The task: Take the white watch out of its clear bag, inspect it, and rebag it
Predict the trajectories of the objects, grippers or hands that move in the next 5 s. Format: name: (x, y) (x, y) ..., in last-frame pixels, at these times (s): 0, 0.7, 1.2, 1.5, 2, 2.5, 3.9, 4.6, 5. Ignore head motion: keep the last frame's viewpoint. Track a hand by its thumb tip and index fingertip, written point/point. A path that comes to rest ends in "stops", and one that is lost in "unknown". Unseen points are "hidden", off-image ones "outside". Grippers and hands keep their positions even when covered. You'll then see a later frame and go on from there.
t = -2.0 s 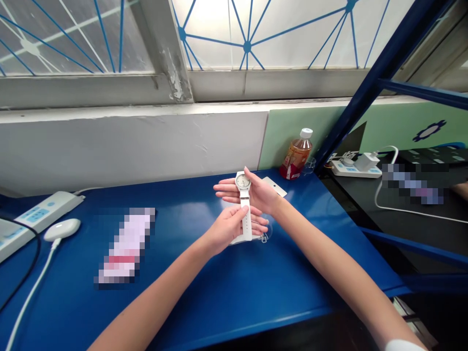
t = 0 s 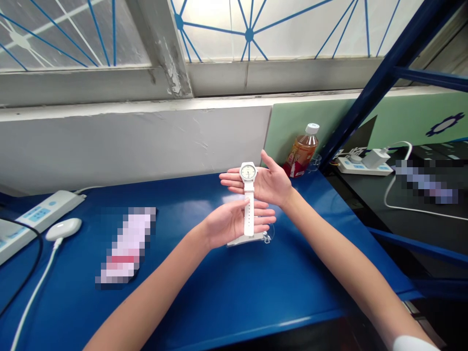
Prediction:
left hand: (252, 199)/(267, 206) (254, 202)/(270, 211) (254, 201)/(269, 212) (253, 199)/(260, 211) (257, 201)/(269, 212) (262, 208)/(273, 211) (258, 210)/(274, 211) (255, 205)/(270, 209) (258, 208)/(273, 215)
right hand: (261, 152)/(229, 173) (264, 151)/(228, 173) (255, 164)/(228, 173) (250, 164)/(235, 170) (246, 173)/(229, 174) (245, 167)/(227, 176) (262, 152)/(230, 176) (261, 154)/(231, 176) (260, 155)/(229, 177)

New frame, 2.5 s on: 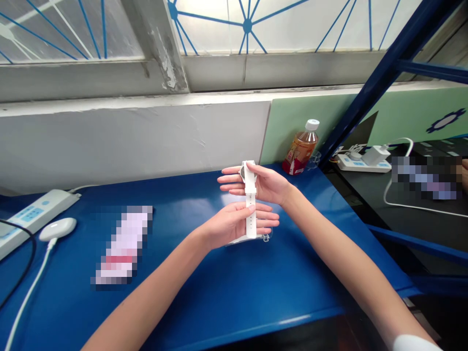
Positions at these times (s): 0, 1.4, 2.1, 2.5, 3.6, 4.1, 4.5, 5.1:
white wristwatch: (250, 190) (251, 191) (249, 189) (250, 192) (245, 198) (242, 199) (245, 197) (246, 198)
left hand: (260, 207)/(272, 210) (256, 208)/(272, 210) (253, 204)/(269, 208) (256, 207)/(272, 213) (252, 206)/(270, 216) (249, 207)/(259, 213) (248, 206)/(262, 210) (251, 209)/(264, 212)
right hand: (243, 165)/(224, 174) (260, 149)/(228, 174) (259, 151)/(229, 174) (258, 152)/(227, 175) (238, 168)/(234, 183) (241, 173)/(226, 180) (242, 173)/(224, 183) (252, 174)/(233, 182)

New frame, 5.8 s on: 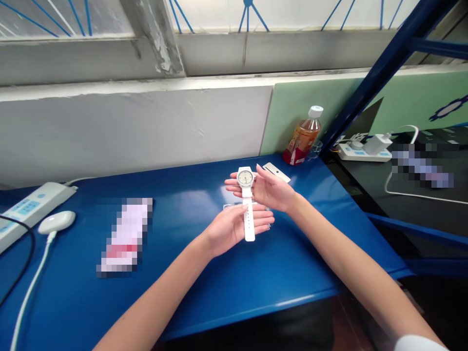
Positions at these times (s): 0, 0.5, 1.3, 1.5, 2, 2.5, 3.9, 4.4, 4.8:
white wristwatch: (246, 192) (258, 177) (247, 195) (247, 195) (249, 196) (250, 196) (272, 201) (260, 207) (257, 209)
clear plastic bag with white card: (238, 208) (238, 208) (238, 208) (238, 208) (238, 208) (238, 208) (246, 214) stops
left hand: (251, 206)/(266, 209) (246, 203)/(263, 209) (258, 206)/(264, 212) (255, 204)/(263, 212) (260, 208)/(269, 216) (259, 205)/(267, 216) (246, 227)/(247, 202) (241, 223)/(241, 202) (241, 224)/(241, 201)
right hand: (254, 166)/(233, 177) (265, 157)/(252, 159) (255, 171)/(235, 180) (262, 164)/(236, 179) (261, 161)/(234, 179) (257, 163)/(233, 184) (278, 200)/(275, 199) (266, 205)/(267, 204) (266, 210)/(259, 211)

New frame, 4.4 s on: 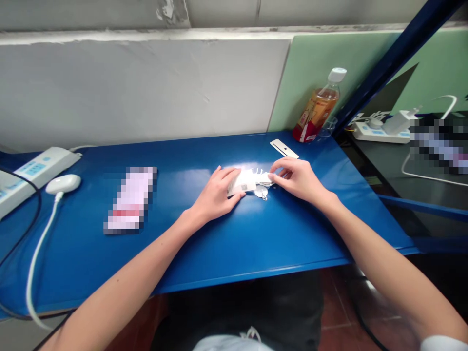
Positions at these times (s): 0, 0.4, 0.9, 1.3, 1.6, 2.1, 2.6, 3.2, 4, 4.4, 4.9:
white wristwatch: (264, 178) (261, 180) (260, 180) hidden hidden hidden hidden hidden hidden hidden (254, 183)
clear plastic bag with white card: (246, 181) (248, 182) (246, 181) (245, 180) (246, 181) (244, 183) (244, 183) (246, 183) (251, 187) (255, 175) (255, 185)
left hand: (243, 193)/(244, 172) (243, 194)/(245, 172) (241, 192)/(241, 170) (242, 190)/(244, 172) (242, 191)/(244, 173) (242, 193)/(243, 174) (242, 192)/(244, 175) (242, 192)/(242, 174) (247, 198)/(254, 178) (228, 183)/(238, 164) (251, 208)/(250, 167)
right hand: (270, 176)/(271, 176) (270, 181)/(262, 182) (271, 180)/(263, 178) (262, 193)/(261, 156) (261, 191)/(258, 159) (262, 185)/(253, 172) (253, 205)/(247, 174) (250, 205)/(247, 176) (267, 180)/(259, 180) (276, 170)/(270, 167) (264, 165)/(260, 165)

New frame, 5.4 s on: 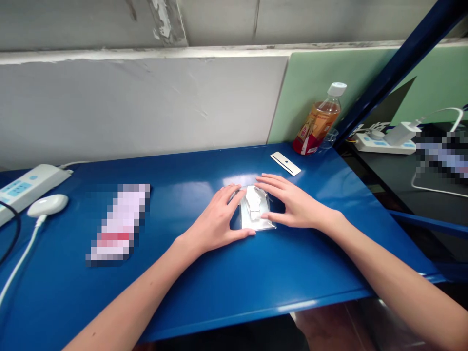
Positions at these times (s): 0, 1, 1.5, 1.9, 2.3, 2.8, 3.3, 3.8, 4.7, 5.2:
clear plastic bag with white card: (256, 209) (250, 202) (250, 202) (250, 202) (248, 202) (249, 202) (250, 203) (250, 203) (247, 201) (249, 196)
left hand: (253, 234)/(249, 191) (247, 226)/(242, 184) (247, 224)/(241, 184) (248, 224)/(240, 182) (236, 210)/(241, 189) (241, 218)/(242, 190) (239, 222)/(234, 190) (242, 222)/(234, 189) (240, 218)/(240, 190) (237, 207)/(243, 196)
right hand: (263, 217)/(254, 186) (261, 223)/(253, 180) (263, 220)/(253, 179) (263, 221)/(253, 181) (265, 204)/(261, 192) (269, 212)/(256, 183) (271, 218)/(259, 187) (270, 219)/(258, 186) (268, 216)/(258, 184) (272, 205)/(259, 199)

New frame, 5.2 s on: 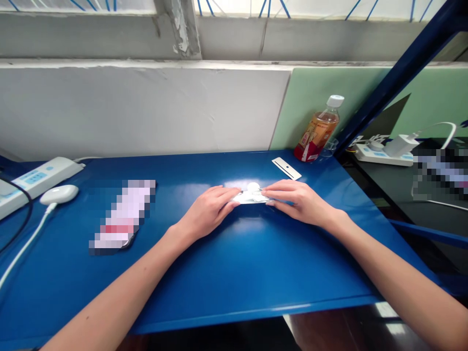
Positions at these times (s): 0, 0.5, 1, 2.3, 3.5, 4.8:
left hand: (238, 204)/(244, 195) (243, 216)/(240, 179) (241, 217)/(239, 185) (241, 212)/(240, 189) (239, 213)/(237, 187) (243, 214)/(238, 187)
right hand: (271, 204)/(259, 198) (270, 190)/(265, 181) (269, 215)/(261, 184) (267, 196)/(257, 184) (267, 208)/(259, 193) (268, 207)/(261, 194)

